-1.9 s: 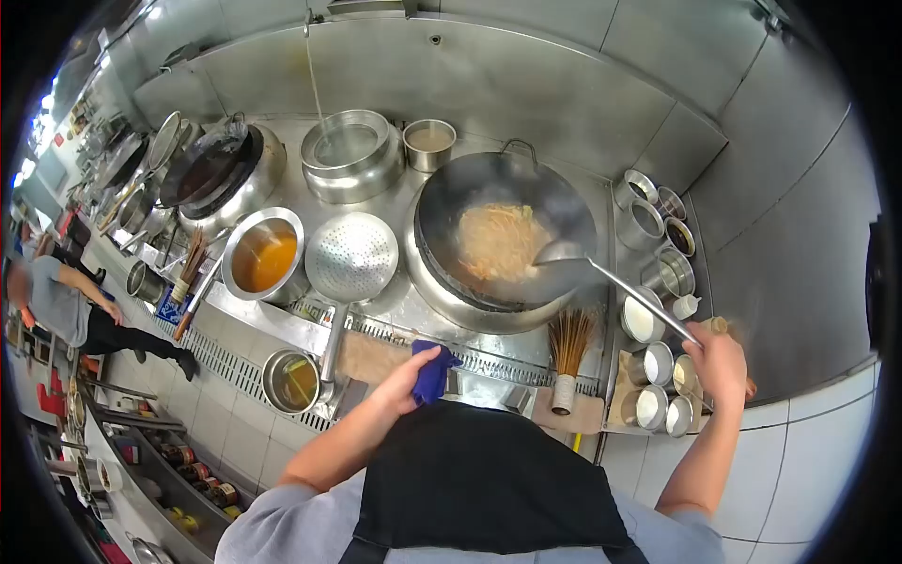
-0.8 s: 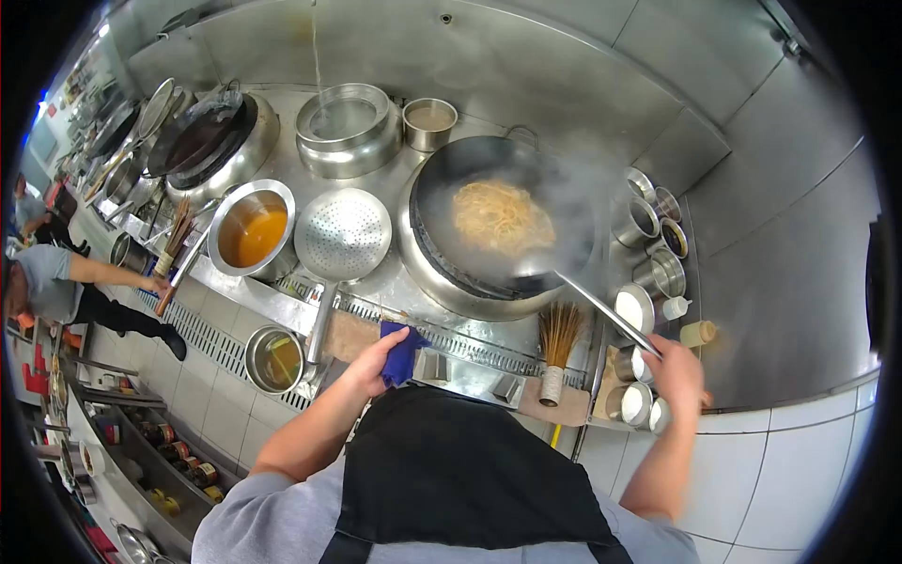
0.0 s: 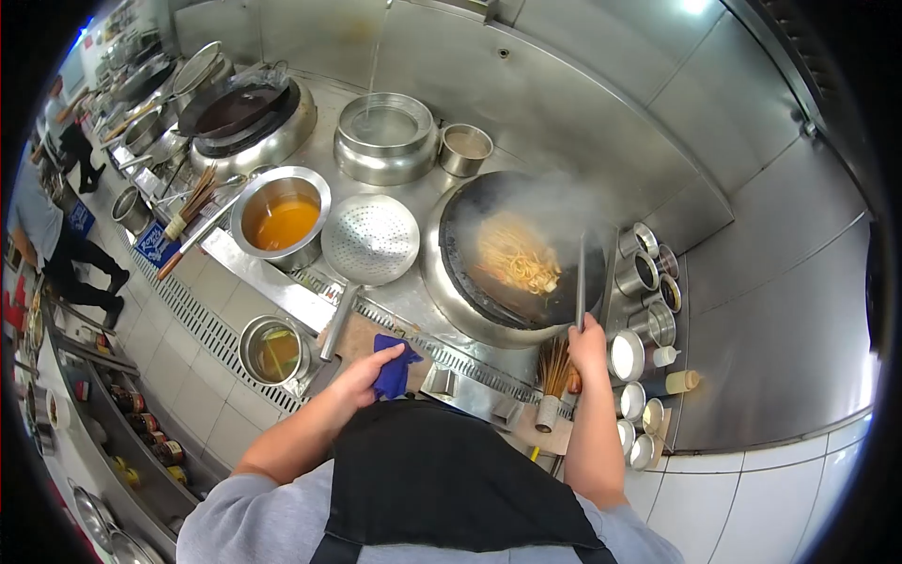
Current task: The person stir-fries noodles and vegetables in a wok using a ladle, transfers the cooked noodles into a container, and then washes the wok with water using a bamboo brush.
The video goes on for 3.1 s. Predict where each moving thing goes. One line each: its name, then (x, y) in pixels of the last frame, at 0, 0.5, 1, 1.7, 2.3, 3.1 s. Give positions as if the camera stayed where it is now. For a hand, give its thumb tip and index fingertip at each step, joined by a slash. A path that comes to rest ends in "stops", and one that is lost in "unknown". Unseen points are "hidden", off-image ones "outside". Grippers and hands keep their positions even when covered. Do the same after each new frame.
long metal ladle with wooden grip: (581, 289) (545, 284) (550, 299) (550, 299) (550, 299) hidden
blue cloth: (393, 367) (356, 376) (344, 409) (421, 510) outside outside
left hand: (399, 343)/(410, 356) (360, 355)/(371, 360) (334, 382)/(353, 385) (428, 503)/(432, 484) outside/(322, 552) outside
right hand: (574, 325)/(579, 316) (553, 346)/(565, 323) (447, 435)/(435, 417) (448, 491)/(444, 494) outside outside

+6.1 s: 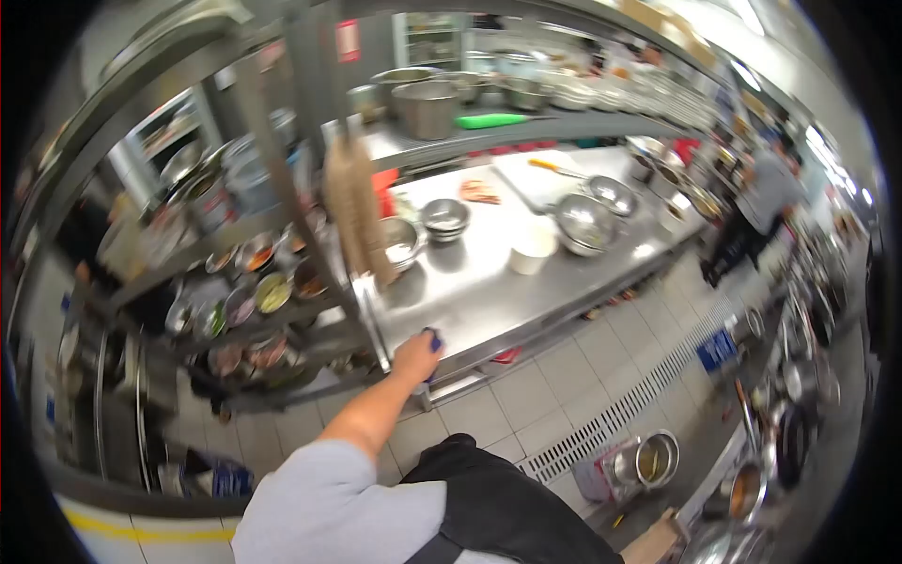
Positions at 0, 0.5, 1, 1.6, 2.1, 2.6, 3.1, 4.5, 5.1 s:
blue cloth: (431, 347) (444, 350) (513, 381) (554, 415) (610, 519) outside outside outside outside
left hand: (443, 347)/(429, 339) (457, 344)/(442, 334) (530, 381)/(524, 370) (571, 424)/(565, 424) (627, 517)/(612, 527) outside outside outside outside

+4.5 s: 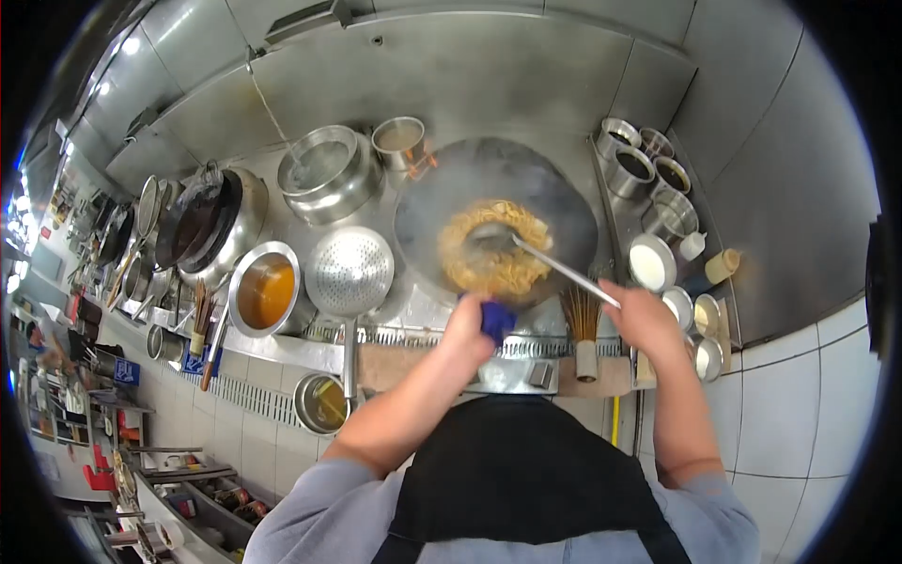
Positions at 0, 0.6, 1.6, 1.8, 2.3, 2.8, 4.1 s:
long metal ladle with wooden grip: (567, 271) (582, 303) (542, 258) (577, 292) (576, 281) (571, 282) (590, 279)
blue cloth: (495, 321) (489, 317) (476, 367) (486, 325) (485, 333) (485, 321) (485, 348)
black wok with loop handles: (496, 221) (492, 223) (486, 250) (489, 225) (481, 227) (487, 229) (485, 233)
left hand: (490, 295)/(493, 296) (485, 286)/(489, 292) (479, 340)/(480, 339) (484, 297)/(487, 302) (484, 312)/(488, 315) (485, 296)/(487, 300) (484, 323)/(485, 323)
right hand: (610, 309)/(604, 284) (642, 333)/(632, 305) (581, 309)/(580, 281) (635, 339)/(627, 308) (619, 324)/(617, 298) (615, 323)/(612, 295) (638, 329)/(636, 299)

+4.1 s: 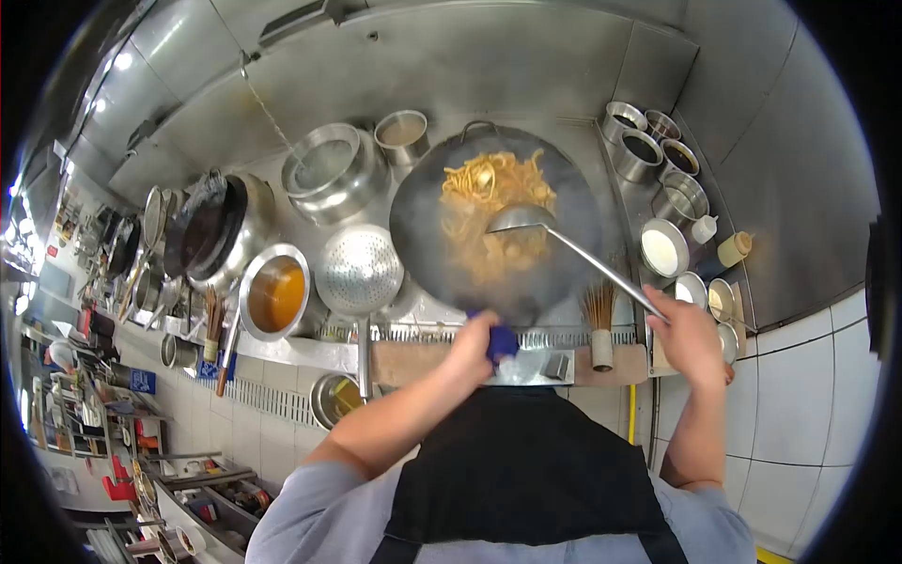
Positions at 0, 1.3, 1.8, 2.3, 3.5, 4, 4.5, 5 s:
long metal ladle with wooden grip: (603, 268) (534, 215) (602, 243) (586, 232) (296, 304) (470, 208) (583, 218) (568, 247)
blue cloth: (499, 341) (455, 354) (467, 355) (442, 370) (371, 403) (410, 376) (454, 363) (487, 307)
black wok with loop handles: (495, 224) (497, 196) stops
left hand: (498, 317)/(499, 316) (457, 329)/(469, 338) (478, 335)/(485, 342) (446, 343)/(459, 350) (363, 383)/(378, 387) (409, 352)/(423, 360) (461, 340)/(470, 350) (470, 275)/(497, 286)
right hand: (653, 318)/(650, 288) (593, 236)/(576, 210) (632, 307)/(635, 278) (600, 281)/(602, 257) (326, 326)/(317, 312) (499, 269)/(498, 227) (607, 300)/(607, 256) (601, 311)/(602, 273)

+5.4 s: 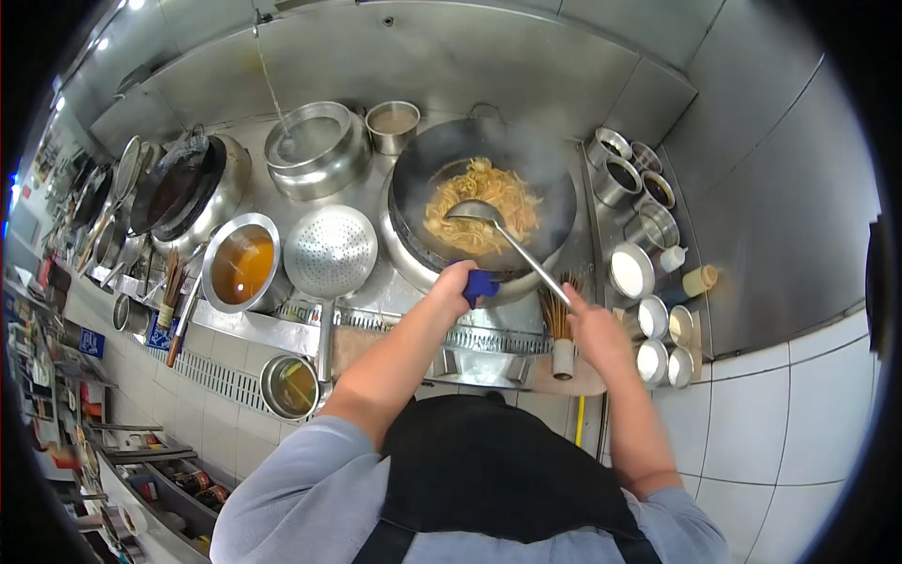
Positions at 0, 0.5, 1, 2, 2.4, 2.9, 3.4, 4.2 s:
long metal ladle with wooden grip: (533, 264) (560, 257) (549, 265) (549, 265) (559, 277) (554, 277) (582, 294) (550, 222)
blue cloth: (479, 286) (463, 352) (467, 318) (464, 321) (463, 316) (470, 314) (469, 306) (438, 356)
black wok with loop handles: (483, 197) (483, 229) (483, 225) (481, 221) (480, 231) (480, 224) (482, 217) (479, 200)
left hand: (476, 266)/(481, 269) (465, 334)/(465, 330) (471, 295)/(474, 298) (465, 297)/(467, 301) (464, 297)/(468, 301) (470, 287)/(473, 293) (469, 282)/(470, 287) (442, 329)/(455, 340)
right hand: (573, 320)/(568, 288) (593, 323)/(591, 286) (589, 320)/(581, 288) (593, 320)/(581, 288) (608, 329)/(596, 293) (601, 329)/(588, 290) (637, 349)/(627, 312) (562, 267)/(567, 241)

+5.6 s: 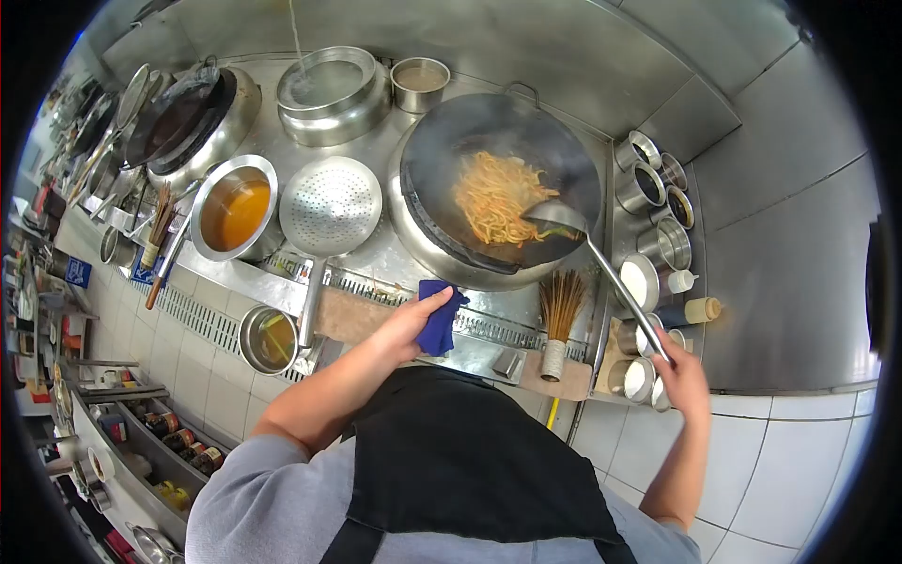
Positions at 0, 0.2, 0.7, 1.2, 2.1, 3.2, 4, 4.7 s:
long metal ladle with wooden grip: (622, 288) (602, 287) (566, 247) (569, 295) (563, 198) (587, 271) (569, 271) (601, 258)
blue cloth: (438, 316) (433, 319) (430, 322) (449, 299) (482, 282) (463, 337) (471, 300) (476, 273)
black wok with loop handles: (500, 179) (500, 179) (500, 179) (500, 179) (505, 180) (496, 219) (503, 202) (503, 181)
left hand: (448, 289)/(456, 300) (443, 292)/(451, 303) (442, 298)/(444, 300) (445, 261)/(464, 279) (485, 252)/(491, 265) (469, 315)/(469, 316) (480, 271)/(481, 278) (484, 253)/(484, 256)
right hand: (657, 357)/(659, 327) (642, 344)/(640, 315) (569, 290)/(579, 266) (606, 358)/(608, 327) (569, 244)/(570, 237) (615, 347)/(621, 313) (599, 330)/(601, 297) (613, 312)/(620, 288)

